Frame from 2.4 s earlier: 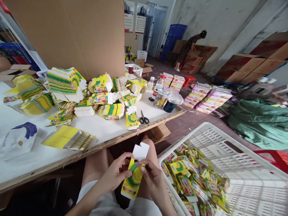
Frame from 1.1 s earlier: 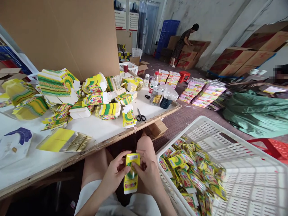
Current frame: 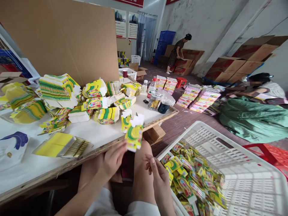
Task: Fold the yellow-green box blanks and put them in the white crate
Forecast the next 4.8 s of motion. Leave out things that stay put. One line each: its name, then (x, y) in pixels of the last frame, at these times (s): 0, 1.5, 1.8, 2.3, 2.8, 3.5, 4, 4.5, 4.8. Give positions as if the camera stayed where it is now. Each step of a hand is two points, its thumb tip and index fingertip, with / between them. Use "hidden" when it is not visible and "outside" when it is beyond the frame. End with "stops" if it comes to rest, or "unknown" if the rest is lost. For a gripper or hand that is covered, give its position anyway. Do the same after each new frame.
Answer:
yellow-green box blank: (135, 134) (124, 181) (125, 184) (125, 193) (127, 192) (125, 186) (137, 181) (163, 178) (172, 185)
yellow-green box blank: (126, 121) (126, 121) (126, 121) (126, 121) (126, 121) (126, 121) (126, 121) (128, 122) (134, 135)
left hand: (124, 150)/(129, 146) (126, 174)/(126, 158) (126, 177)/(128, 158) (126, 183)/(127, 169) (123, 187)/(125, 159) (125, 178)/(127, 161) (137, 174)/(136, 160) (128, 131)/(130, 126) (125, 150)/(130, 145)
right hand: (151, 158)/(146, 157) (132, 172)/(129, 164) (135, 172)/(132, 161) (134, 176)/(129, 174) (137, 171)/(134, 169) (129, 175)/(128, 162) (139, 167)/(137, 161) (156, 168)/(154, 165) (150, 160)/(145, 158)

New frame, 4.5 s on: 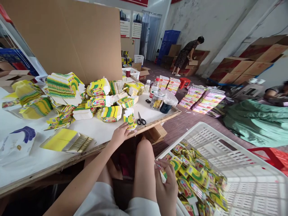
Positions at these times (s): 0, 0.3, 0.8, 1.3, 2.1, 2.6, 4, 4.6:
yellow-green box blank: (164, 175) (172, 183) stops
yellow-green box blank: (130, 120) (136, 133) (126, 167) (125, 167) (126, 184) (126, 180) (185, 153) hidden
yellow-green box blank: hidden (128, 120) (128, 120) (128, 120) (128, 120) (128, 120) (128, 120) (139, 152)
left hand: (130, 129)/(132, 124) (126, 147)/(132, 142) (121, 163)/(132, 156) (124, 163)/(131, 160) (125, 175)/(126, 162) (127, 174)/(129, 161) (137, 141)/(132, 125) (125, 165)/(133, 161)
right hand: (157, 164)/(155, 162) (151, 157)/(147, 155) (133, 167)/(133, 164) (130, 169)/(129, 166) (135, 166)/(133, 164) (136, 164)/(132, 160) (166, 162)/(167, 162) (147, 157)/(142, 157)

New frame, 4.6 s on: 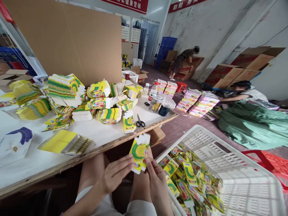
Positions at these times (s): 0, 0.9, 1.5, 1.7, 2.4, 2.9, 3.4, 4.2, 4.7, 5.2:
yellow-green box blank: (140, 154) (122, 168) (129, 171) (130, 182) (128, 176) (127, 175) (134, 176) hidden hidden hidden
yellow-green box blank: (129, 122) (129, 122) (129, 122) (129, 122) (129, 122) (129, 122) (129, 122) (135, 126) (133, 162) (128, 163)
left hand: (125, 167)/(133, 163) (123, 165)/(129, 159) (126, 169)/(124, 153) (128, 177)/(127, 164) (127, 171)/(129, 157) (126, 170)/(127, 155) (135, 170)/(134, 156) (126, 143)/(132, 137) (125, 155)/(132, 147) (126, 156)/(132, 150)
right hand: (148, 159)/(142, 159) (129, 172)/(129, 170) (136, 168)/(137, 155) (137, 166)/(134, 164) (135, 164)/(132, 156) (131, 165)/(131, 153) (137, 161)/(137, 156) (154, 159)/(149, 157) (141, 164)/(140, 161) (134, 167)/(132, 160)

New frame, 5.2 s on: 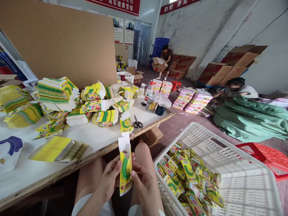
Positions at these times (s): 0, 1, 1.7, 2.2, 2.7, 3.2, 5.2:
yellow-green box blank: (126, 167) (129, 171) (129, 184) (127, 182) (125, 183) (130, 184) hidden
yellow-green box blank: (126, 124) (126, 124) (126, 124) (126, 124) (126, 124) (126, 124) (131, 164)
left hand: (123, 159)/(130, 152) (125, 170)/(125, 153) (127, 177)/(128, 159) (127, 177)/(129, 160) (126, 177)/(127, 160) (128, 178)/(128, 160) (125, 161)/(129, 152)
right hand: (132, 170)/(131, 163) (135, 168)/(135, 156) (139, 168)/(134, 162) (133, 171)/(132, 161) (129, 173)/(129, 161) (135, 167)/(131, 161) (137, 165)/(136, 160)

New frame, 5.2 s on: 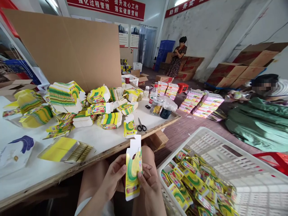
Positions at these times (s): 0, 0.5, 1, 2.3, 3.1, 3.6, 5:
yellow-green box blank: (133, 170) (130, 175) (133, 175) (132, 187) (129, 188) (136, 190) hidden
yellow-green box blank: (130, 127) (130, 127) (130, 127) (130, 127) (130, 127) (130, 127) (142, 166)
left hand: (128, 166)/(132, 157) (129, 168)/(134, 162) (132, 175)/(128, 165) (129, 182)/(130, 166) (127, 183)/(128, 165) (134, 184)/(133, 168) (129, 186)/(129, 169)
right hand: (139, 171)/(139, 165) (134, 175)/(132, 171) (136, 174)/(136, 172) (136, 179)/(135, 165) (134, 177)/(134, 166) (139, 172)/(139, 171) (146, 170)/(143, 166)

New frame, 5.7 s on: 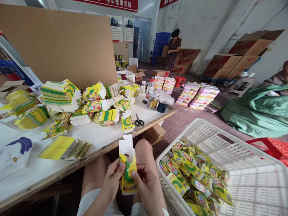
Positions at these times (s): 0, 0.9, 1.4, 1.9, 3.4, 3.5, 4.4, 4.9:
yellow-green box blank: (128, 169) (132, 185) (131, 181) (129, 182) hidden hidden hidden hidden
yellow-green box blank: (127, 123) (127, 123) (127, 123) (127, 123) (138, 137) (147, 152) (131, 167) (135, 165)
left hand: (126, 162)/(132, 158) (130, 179)/(129, 168) (129, 175)/(130, 162) (129, 172)/(130, 159) (127, 148)/(131, 143) (134, 168)/(140, 164) (127, 164)/(134, 157) (132, 161)/(129, 153)
right hand: (132, 170)/(132, 170) (138, 168)/(136, 170) (136, 170)/(132, 162) (134, 173)/(132, 160) (154, 159)/(145, 157) unknown

